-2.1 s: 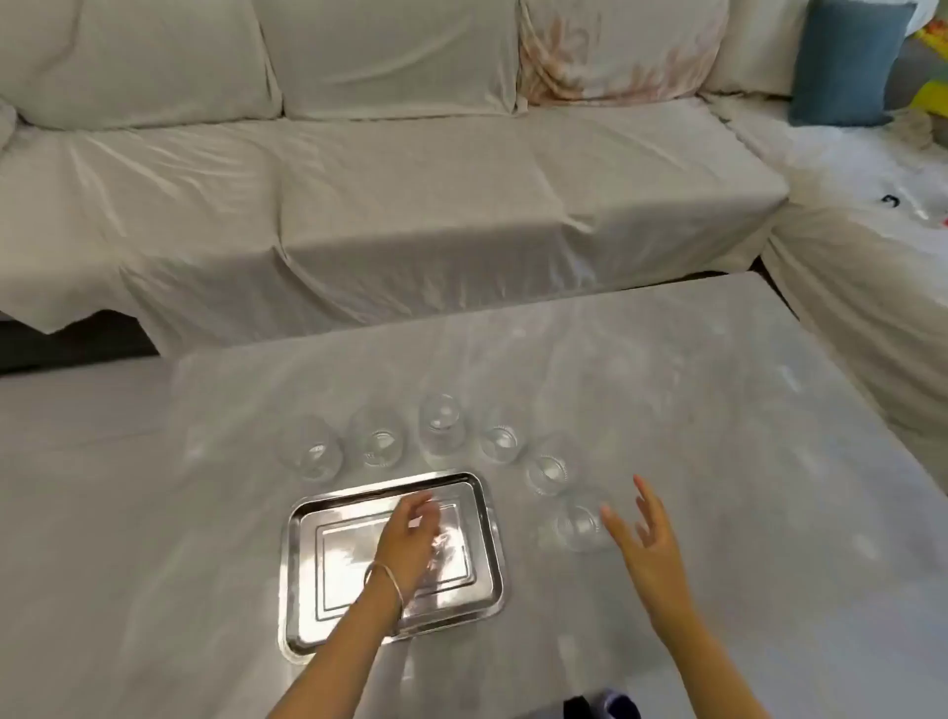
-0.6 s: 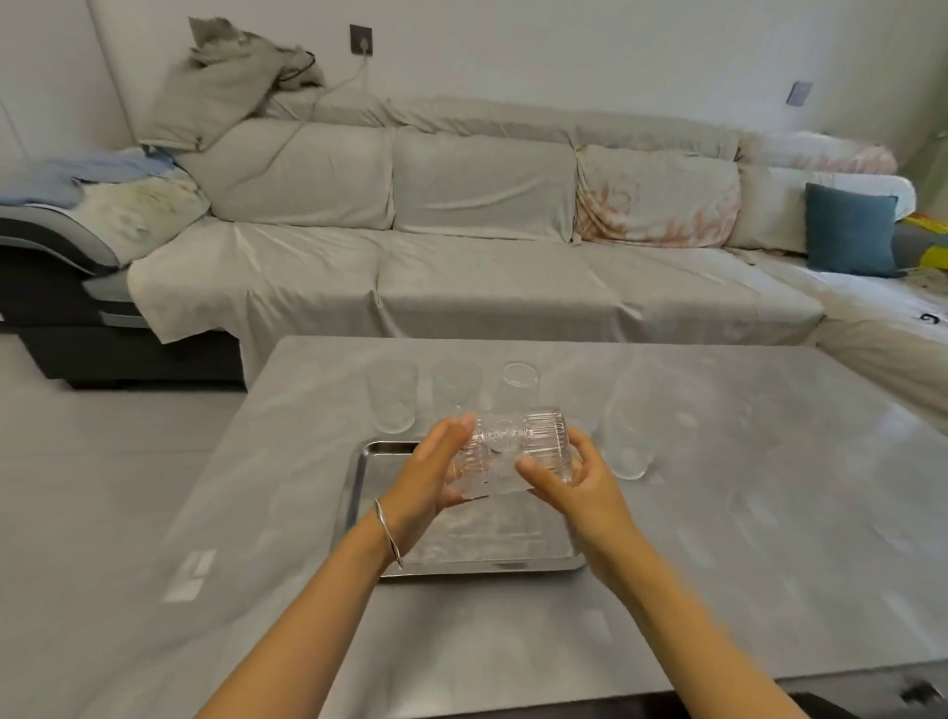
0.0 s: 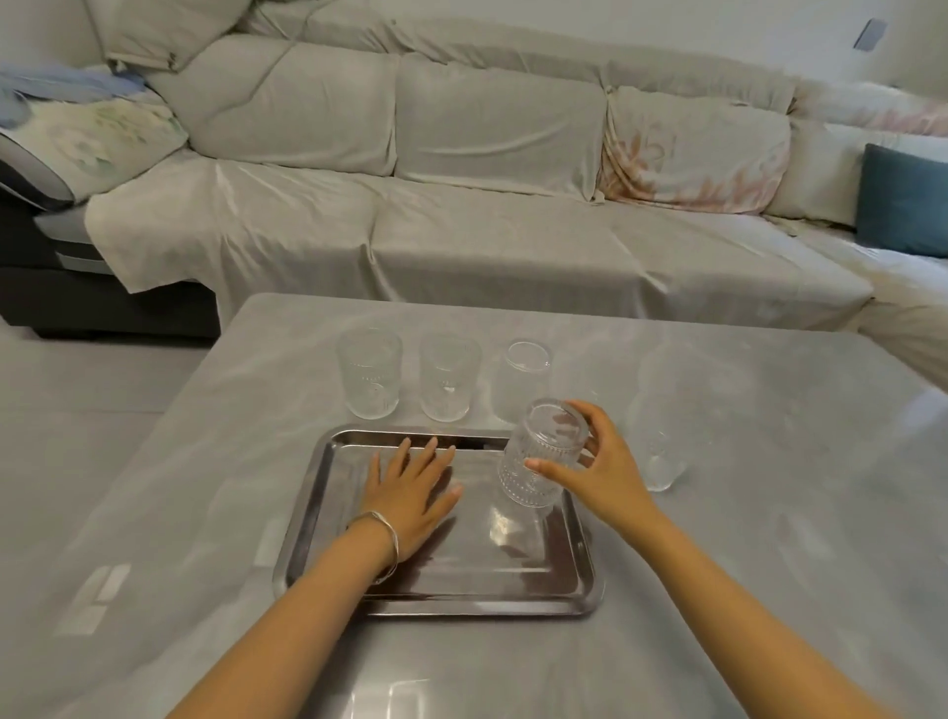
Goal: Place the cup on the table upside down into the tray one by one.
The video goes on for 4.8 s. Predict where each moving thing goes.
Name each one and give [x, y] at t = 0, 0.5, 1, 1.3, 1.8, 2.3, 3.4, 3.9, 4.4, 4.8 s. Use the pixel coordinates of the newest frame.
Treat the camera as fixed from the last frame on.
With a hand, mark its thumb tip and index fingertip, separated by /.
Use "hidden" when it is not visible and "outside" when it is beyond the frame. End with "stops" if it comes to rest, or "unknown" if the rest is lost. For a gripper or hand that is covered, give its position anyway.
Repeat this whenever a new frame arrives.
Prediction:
ribbed clear glass cup: [662, 451] [662, 451] [662, 451] [662, 443] [674, 437] [609, 522] [567, 529] [547, 527] stops
left hand: [456, 483]/[451, 439] [457, 500]/[446, 450] [535, 445]/[512, 395] [562, 429]/[538, 390] [591, 413]/[568, 374] [603, 491]/[592, 431] [509, 487]/[533, 486] [510, 490]/[516, 479] [549, 470]/[518, 433] [538, 457]/[510, 421]
right hand: [527, 463]/[556, 404] [515, 463]/[547, 403] [654, 436]/[733, 388] [642, 441]/[692, 408] [672, 423]/[675, 381] [614, 512]/[602, 450] [555, 535]/[588, 454] [533, 530]/[560, 457] [562, 475]/[565, 440] [583, 457]/[581, 429]

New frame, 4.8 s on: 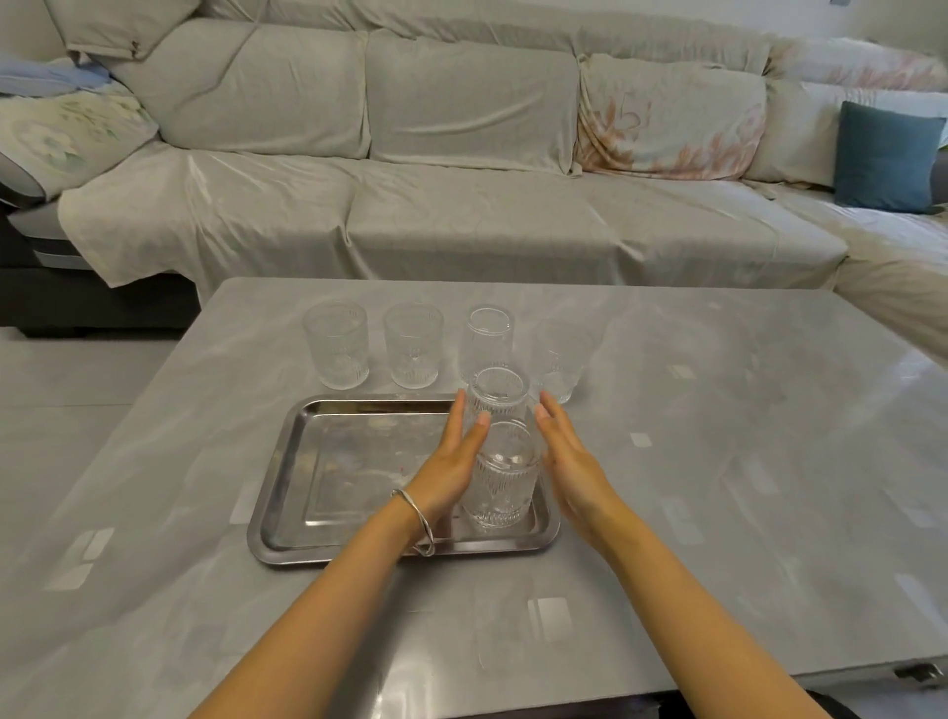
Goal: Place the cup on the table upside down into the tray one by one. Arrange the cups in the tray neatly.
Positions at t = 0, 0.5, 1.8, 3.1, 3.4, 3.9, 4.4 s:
ribbed clear glass cup: [560, 360] [558, 361] [349, 303] [422, 408] [424, 408] [419, 400] [419, 400]
left hand: [487, 408]/[466, 379] [491, 334]/[474, 304] [311, 296]/[342, 299] [446, 415]/[422, 350] [446, 414]/[423, 351] [429, 357]/[415, 316] [432, 319]/[415, 284]
right hand: [532, 407]/[534, 384] [546, 362]/[582, 330] [420, 321]/[433, 274] [479, 383]/[474, 356] [476, 386]/[473, 356] [487, 368]/[482, 339] [471, 334]/[492, 297]

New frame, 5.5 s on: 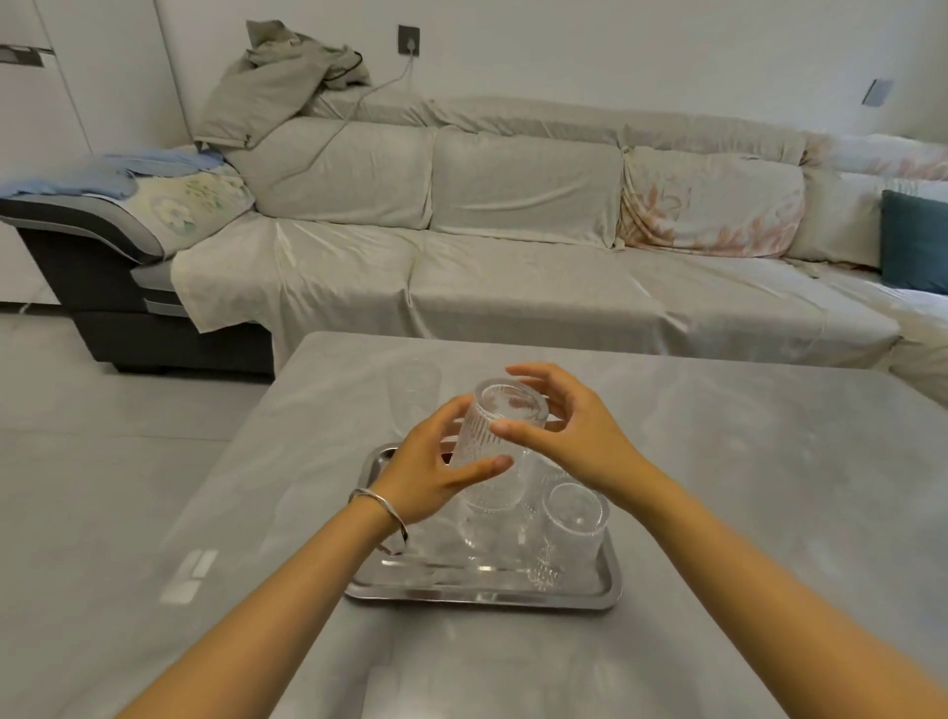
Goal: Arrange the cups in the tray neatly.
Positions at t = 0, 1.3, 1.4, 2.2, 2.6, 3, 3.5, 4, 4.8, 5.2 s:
ribbed clear glass cup: [496, 442] [493, 525] stops
ribbed clear glass cup: [482, 394] [482, 394] [482, 394] [478, 398] [481, 388] [447, 342] [399, 374] [404, 445] [427, 460] [422, 453]
left hand: [513, 459]/[499, 400] [510, 550]/[484, 481] [497, 539]/[477, 473] [431, 381]/[420, 358] [431, 377]/[421, 355] [436, 341]/[441, 336] [382, 355]/[389, 353] [426, 445]/[399, 399] [450, 467]/[425, 414] [413, 418]/[396, 392]
right hand: [491, 425]/[503, 365] [536, 474]/[539, 437] [540, 469]/[538, 437] [461, 387]/[483, 355] [464, 383]/[494, 344] [475, 324]/[480, 306] [488, 386]/[485, 357] [479, 456]/[478, 422] [477, 459]/[479, 421] [478, 445]/[475, 413]

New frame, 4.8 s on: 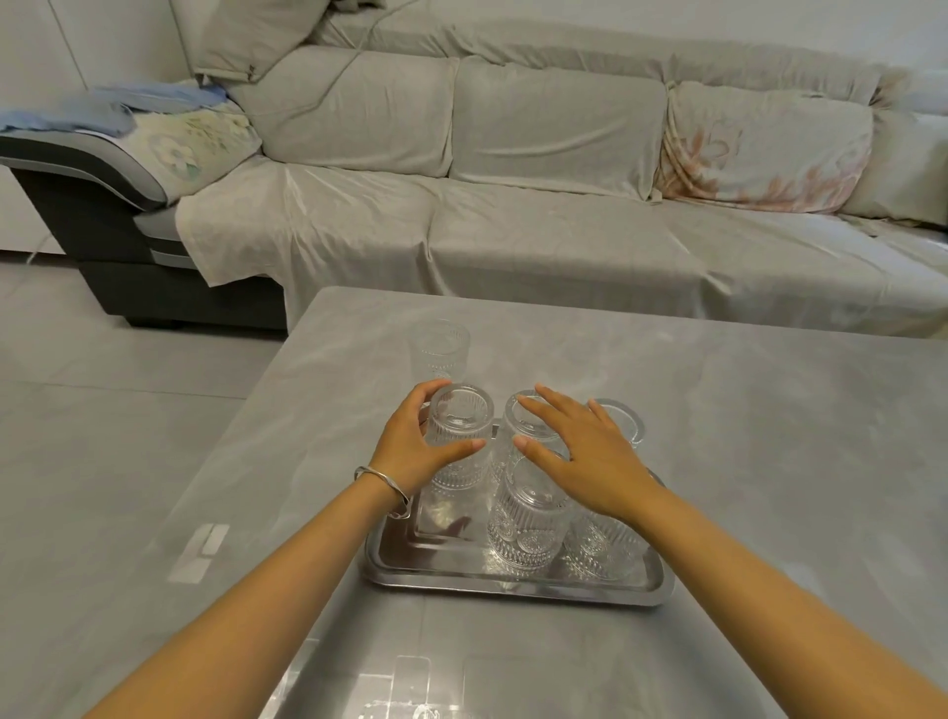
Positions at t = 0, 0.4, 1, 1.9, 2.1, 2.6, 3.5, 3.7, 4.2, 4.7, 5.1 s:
ribbed clear glass cup: [610, 531] [610, 531] [610, 531] [610, 531] [610, 531] [610, 531] [610, 531] [610, 531] [619, 519] [615, 509] [611, 511]
ribbed clear glass cup: [440, 354] [440, 354] [438, 357] [444, 280] [460, 311] [439, 456] [447, 513] [448, 508] [452, 501] [451, 498] [444, 498]
left hand: [483, 443]/[454, 382] [442, 387]/[421, 356] [457, 357]/[421, 308] [409, 261]/[401, 258] [433, 324]/[418, 301] [467, 486]/[453, 404] [478, 534]/[443, 458] [476, 534]/[440, 452] [483, 544]/[428, 415] [480, 545]/[437, 424] [471, 547]/[440, 423]
right hand: [516, 436]/[516, 392] [517, 420]/[511, 383] [461, 316]/[452, 330] [484, 267]/[453, 272] [502, 293]/[489, 288] [425, 456]/[438, 376] [534, 487]/[523, 434] [538, 506]/[539, 422] [593, 573]/[632, 440] [593, 566]/[626, 434] [585, 567]/[625, 435]

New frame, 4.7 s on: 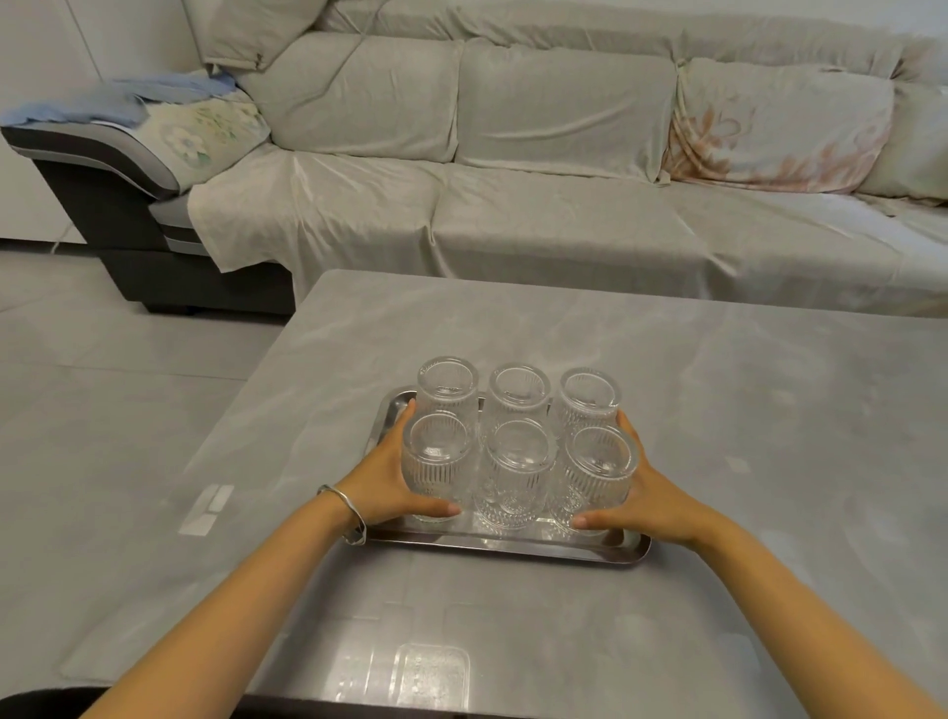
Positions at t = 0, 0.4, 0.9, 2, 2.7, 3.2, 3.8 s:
left hand: [463, 505]/[428, 395] [456, 506]/[430, 394] [452, 492]/[410, 383] [503, 373]/[482, 360] [461, 488]/[447, 361] [505, 428]/[495, 365] [513, 432]/[506, 378]
right hand: [570, 526]/[609, 405] [561, 526]/[607, 405] [571, 512]/[620, 395] [531, 384]/[545, 364] [499, 380]/[501, 361] [549, 385]/[551, 349] [567, 426]/[578, 379]

